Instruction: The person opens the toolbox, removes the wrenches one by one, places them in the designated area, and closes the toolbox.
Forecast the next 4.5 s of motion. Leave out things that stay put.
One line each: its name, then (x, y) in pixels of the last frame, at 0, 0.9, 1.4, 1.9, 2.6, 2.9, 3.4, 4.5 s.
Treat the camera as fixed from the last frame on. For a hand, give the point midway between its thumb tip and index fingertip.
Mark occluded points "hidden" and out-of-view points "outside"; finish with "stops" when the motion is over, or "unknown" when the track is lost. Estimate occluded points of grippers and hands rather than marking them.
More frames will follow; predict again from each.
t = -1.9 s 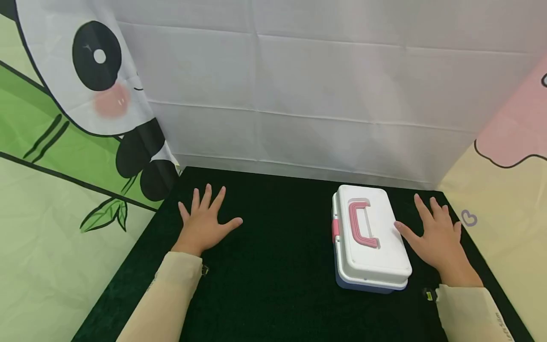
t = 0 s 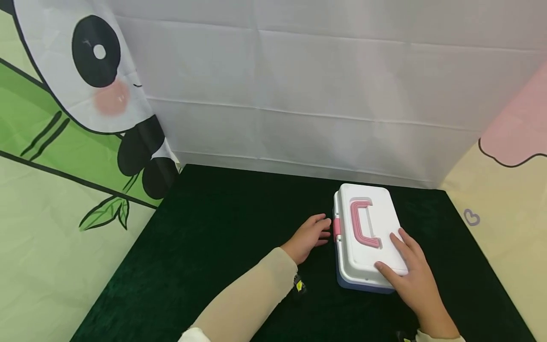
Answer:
left hand: (320, 217) (330, 221) (331, 222) (331, 222) (330, 222) (329, 222) (329, 223) (324, 223)

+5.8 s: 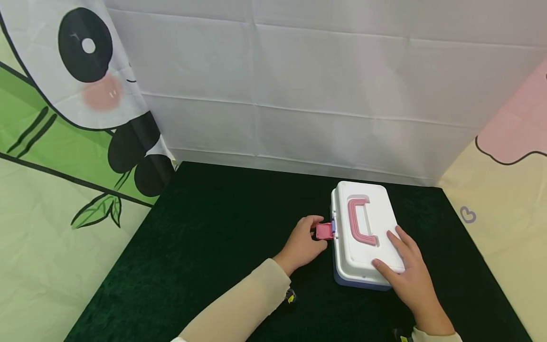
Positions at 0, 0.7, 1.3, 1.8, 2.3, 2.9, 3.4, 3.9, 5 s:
white and purple toolbox: (367, 236) (367, 235) (367, 235) (368, 236) (368, 236) (370, 234) (372, 233) (375, 232) (389, 227)
left hand: (318, 228) (336, 255) (338, 256) (338, 256) (338, 256) (339, 258) (341, 258) stops
right hand: (372, 243) (372, 243) (367, 245) (341, 255) (337, 257) (344, 253) (361, 247) (378, 245) (438, 233)

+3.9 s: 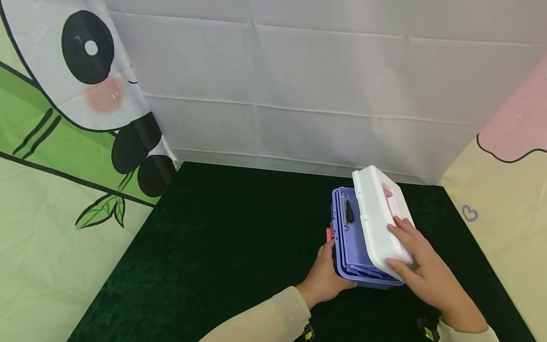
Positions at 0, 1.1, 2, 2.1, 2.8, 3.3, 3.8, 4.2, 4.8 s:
white and purple toolbox: (376, 231) (390, 226) (400, 224) (399, 223) (402, 225) (403, 232) stops
right hand: (379, 244) (439, 231) unknown

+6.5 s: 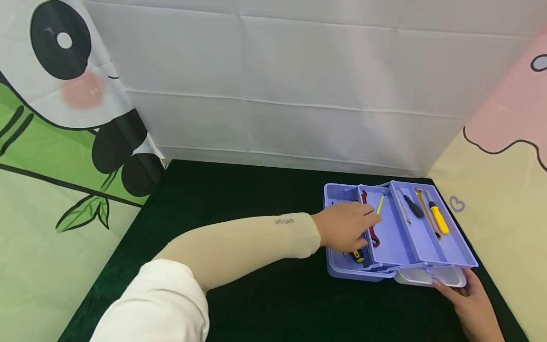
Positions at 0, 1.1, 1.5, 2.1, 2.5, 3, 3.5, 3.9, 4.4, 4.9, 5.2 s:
small silver wrench: (403, 206) hidden hidden hidden hidden hidden hidden hidden hidden hidden (375, 221)
left hand: (365, 231) (419, 227) (413, 231) (412, 226) (407, 225) (405, 228) (407, 241) (410, 242) (420, 231) (401, 218) (382, 210)

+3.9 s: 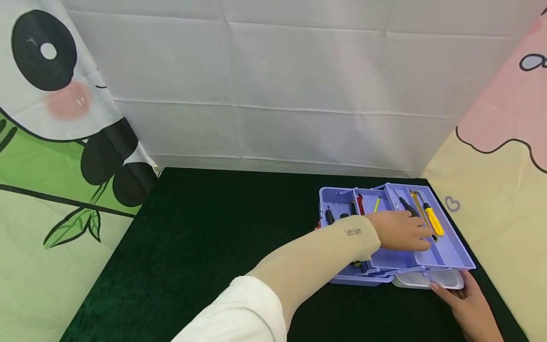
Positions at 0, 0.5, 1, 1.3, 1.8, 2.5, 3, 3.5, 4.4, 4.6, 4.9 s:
small silver wrench: hidden hidden hidden (371, 226) (327, 224) (240, 222) (217, 237) (216, 240) (216, 249) stops
left hand: (407, 245) (417, 234) (397, 221) (378, 214) (330, 209) (238, 200) (215, 214) (210, 219) (212, 226) (219, 223) (241, 230)

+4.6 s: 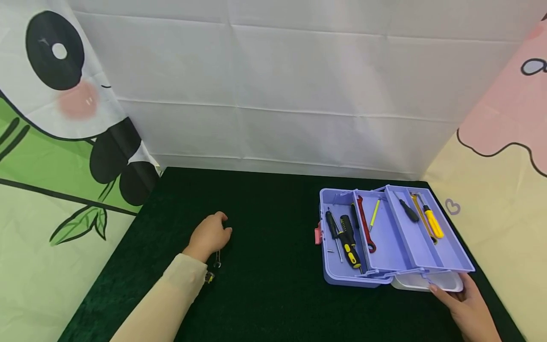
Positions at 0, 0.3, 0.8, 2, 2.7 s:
left hand: (222, 222) (244, 229) (260, 228) (338, 233) unknown

